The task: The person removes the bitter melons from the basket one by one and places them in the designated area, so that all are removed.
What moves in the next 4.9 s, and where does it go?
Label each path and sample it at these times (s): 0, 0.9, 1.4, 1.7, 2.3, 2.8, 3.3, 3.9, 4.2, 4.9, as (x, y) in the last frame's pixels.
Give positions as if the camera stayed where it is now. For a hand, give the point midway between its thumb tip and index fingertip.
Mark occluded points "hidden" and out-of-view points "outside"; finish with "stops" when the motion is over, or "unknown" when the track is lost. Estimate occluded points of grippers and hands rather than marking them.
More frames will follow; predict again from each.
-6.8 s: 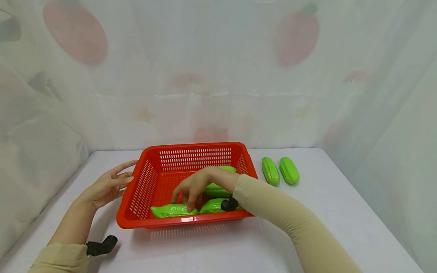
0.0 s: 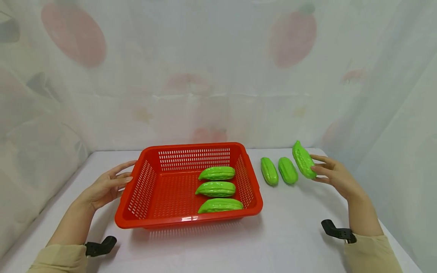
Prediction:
green bitter melon: (304, 160) (308, 168) (306, 170) (305, 170) (307, 170) (308, 171) (308, 171) (308, 171) (308, 171) hidden
right hand: (308, 163) (311, 170) (309, 173) (310, 173) (312, 172) (319, 171) (322, 171) (315, 162) (300, 149) (252, 121)

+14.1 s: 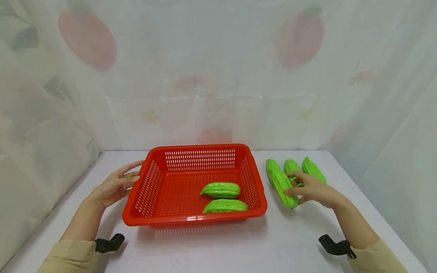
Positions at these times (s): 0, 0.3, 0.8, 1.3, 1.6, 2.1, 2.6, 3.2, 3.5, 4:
green bitter melon: (284, 188) (287, 194) (290, 205) (290, 209) stops
right hand: (281, 185) (285, 190) (287, 201) (287, 206) (287, 206) (289, 206) (291, 203) (290, 184) (278, 174) (253, 154)

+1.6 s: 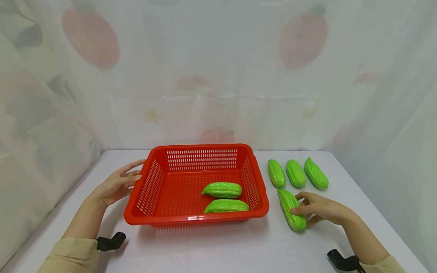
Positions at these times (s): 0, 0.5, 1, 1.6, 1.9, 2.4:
right hand: (289, 207) (290, 207) (293, 204) (293, 185) (280, 174) (255, 154)

